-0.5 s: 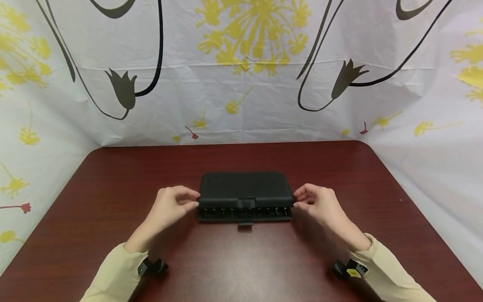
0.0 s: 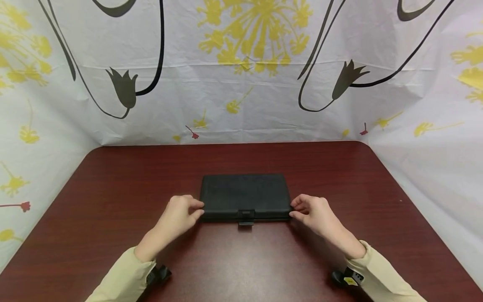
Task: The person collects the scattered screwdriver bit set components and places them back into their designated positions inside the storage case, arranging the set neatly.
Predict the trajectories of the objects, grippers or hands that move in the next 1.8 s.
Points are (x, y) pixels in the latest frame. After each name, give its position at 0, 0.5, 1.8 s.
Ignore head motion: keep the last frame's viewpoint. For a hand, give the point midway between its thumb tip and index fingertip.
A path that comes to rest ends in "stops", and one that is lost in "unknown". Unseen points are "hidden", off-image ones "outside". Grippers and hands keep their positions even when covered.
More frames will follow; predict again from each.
left hand: (207, 209) (213, 217) (244, 214)
right hand: (296, 211) (266, 207) (255, 206)

